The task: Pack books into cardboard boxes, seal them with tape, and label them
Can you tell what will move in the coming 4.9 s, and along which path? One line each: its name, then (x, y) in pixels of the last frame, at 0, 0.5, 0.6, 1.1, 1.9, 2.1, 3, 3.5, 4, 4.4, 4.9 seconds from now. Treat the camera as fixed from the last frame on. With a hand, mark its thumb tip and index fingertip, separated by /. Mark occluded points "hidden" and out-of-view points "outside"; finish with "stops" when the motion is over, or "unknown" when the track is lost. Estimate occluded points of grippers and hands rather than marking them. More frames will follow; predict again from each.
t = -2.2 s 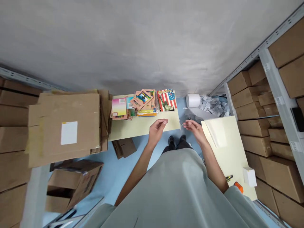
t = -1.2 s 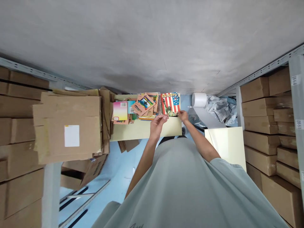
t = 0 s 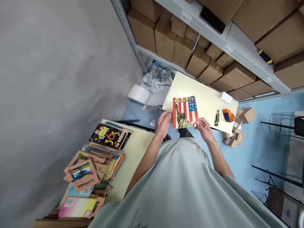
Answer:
book with American flag cover: (185, 112) (212, 96) (214, 93) (217, 87) (210, 91) (210, 89) (229, 96) (232, 98) (225, 93) (225, 91) (223, 90)
left hand: (171, 114)/(170, 113) (204, 98)/(199, 95) (207, 95)/(202, 93) (206, 89)/(202, 86) (198, 92)/(196, 90) (200, 92)/(196, 88) (221, 98)/(214, 94) (231, 101)/(223, 101) (214, 90)/(212, 92) (213, 89)/(211, 90) (211, 88)/(209, 89)
right hand: (197, 121)/(197, 123) (220, 104)/(215, 103) (223, 99)/(218, 100) (227, 94)/(222, 96) (216, 101)/(215, 102) (217, 99)/(215, 100) (243, 100)/(234, 106) (237, 101)/(233, 104) (239, 98)/(230, 101) (239, 96)/(231, 104) (239, 94)/(230, 102)

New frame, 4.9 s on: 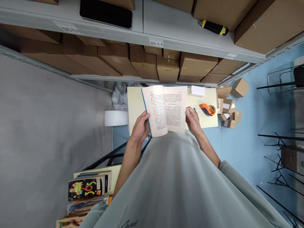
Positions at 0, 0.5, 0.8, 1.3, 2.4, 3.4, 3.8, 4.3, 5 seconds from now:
book with American flag cover: (166, 110) (168, 111) (166, 114) (164, 111) (175, 107) (175, 117) (177, 117) (186, 112) (171, 113)
left hand: (150, 113)/(155, 109) (165, 115)/(164, 112) (167, 119)/(167, 114) (164, 119)/(162, 116) (176, 121)/(177, 112) (165, 118)/(162, 119) (165, 118)/(161, 117) (185, 124)/(182, 120) (166, 116)/(167, 110)
right hand: (186, 110)/(186, 116) (169, 118)/(176, 118) (164, 124)/(173, 121) (165, 124)/(164, 124) (172, 118)/(172, 111) (179, 120)/(178, 118) (181, 117)/(181, 114) (178, 110)/(174, 112) (171, 105)/(171, 112)

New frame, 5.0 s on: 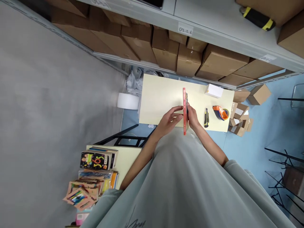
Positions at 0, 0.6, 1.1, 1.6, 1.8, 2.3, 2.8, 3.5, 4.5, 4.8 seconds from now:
book with American flag cover: (185, 111) (153, 90) stops
white foam wrapping sheet: (153, 106) (153, 106) (153, 106) (154, 110) (155, 111) (144, 115) (166, 110) (177, 112) (166, 112) (162, 112)
left hand: (182, 114)/(183, 107) (144, 95)/(146, 89) (138, 99)/(138, 95) (147, 117)/(148, 118) (145, 118)/(146, 120) (132, 125)/(135, 124) (163, 119)/(165, 120) (170, 119)/(173, 115) (151, 115)/(149, 110) (143, 114)/(140, 109)
right hand: (187, 102)/(184, 110) (159, 90)/(160, 87) (168, 101)/(173, 98) (170, 111)/(172, 112) (170, 114)/(170, 113) (163, 116)/(165, 117) (197, 116)/(200, 113) (199, 118)/(198, 113) (162, 97)/(165, 98) (162, 99)/(163, 100)

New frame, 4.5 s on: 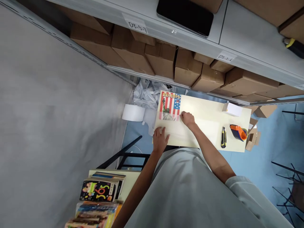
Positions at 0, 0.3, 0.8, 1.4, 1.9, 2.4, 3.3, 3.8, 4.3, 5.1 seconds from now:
book with American flag cover: (170, 106) (170, 106) (169, 107) (170, 106) (192, 103) (205, 130) (206, 126) (207, 126) (210, 127) (192, 125)
white foam wrapping sheet: (183, 130) (178, 130) (185, 126) (185, 126) (185, 126) (185, 126) (185, 126) (185, 126) (197, 127) (188, 124)
left hand: (168, 134)/(165, 128) (160, 134)/(156, 128) (156, 113)/(156, 109) (163, 104)/(162, 101) (183, 106)/(184, 103) (200, 128)/(198, 124) (198, 131)/(198, 128) (197, 132)/(198, 129) (207, 134)/(207, 131) (186, 127)/(186, 129)
right hand: (180, 115)/(182, 115) (181, 117)/(181, 117) (177, 110)/(181, 109) (177, 110)/(178, 108) (196, 106)/(195, 103) (214, 133)/(212, 132) (217, 132)/(215, 129) (213, 130)/(214, 132) (213, 132)/(214, 131) unknown

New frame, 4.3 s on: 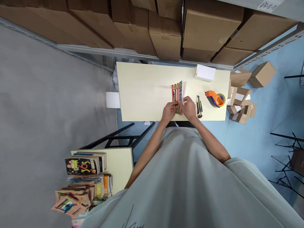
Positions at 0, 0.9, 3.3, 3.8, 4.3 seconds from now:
book with American flag cover: (178, 98) (161, 99) (143, 102) (171, 102) (188, 103)
white foam wrapping sheet: (164, 100) (158, 100) (142, 102) (164, 103) (182, 103)
left hand: (176, 106)/(177, 103) (153, 102)/(154, 103) (132, 103)/(134, 100) (159, 104)/(160, 101) (180, 105)/(180, 102)

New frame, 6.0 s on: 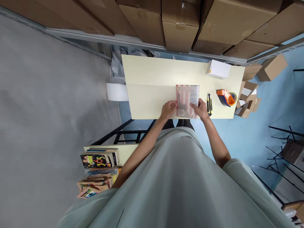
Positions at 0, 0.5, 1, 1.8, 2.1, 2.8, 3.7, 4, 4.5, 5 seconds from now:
book with American flag cover: (188, 101) (187, 102) (172, 101) (173, 101) (173, 102) (174, 102) stops
white foam wrapping sheet: (181, 101) (180, 101) (165, 100) (166, 101) (168, 101) (170, 101) (173, 100) (171, 100) (162, 100) (162, 101)
black and yellow utility knife: (209, 104) (209, 104) (209, 104) (209, 104) (209, 104) (209, 104) (210, 102) (207, 103) (172, 96) (167, 95)
left hand: (178, 104)/(179, 104) (179, 105)/(180, 107) (153, 100)/(156, 107) (159, 102)/(157, 105) (163, 105)/(162, 108) (169, 103)/(166, 102) (171, 107)/(170, 103) (168, 106)/(168, 103) (161, 90)/(158, 91) (163, 88)/(160, 90)
right hand: (191, 104)/(195, 104) (188, 106)/(190, 105) (163, 103)/(167, 100) (182, 106)/(184, 105) (181, 105)/(183, 104) (182, 107)/(183, 104) (203, 106)/(205, 102) (206, 108)/(209, 105) (172, 101)/(175, 96) (167, 99)/(169, 96)

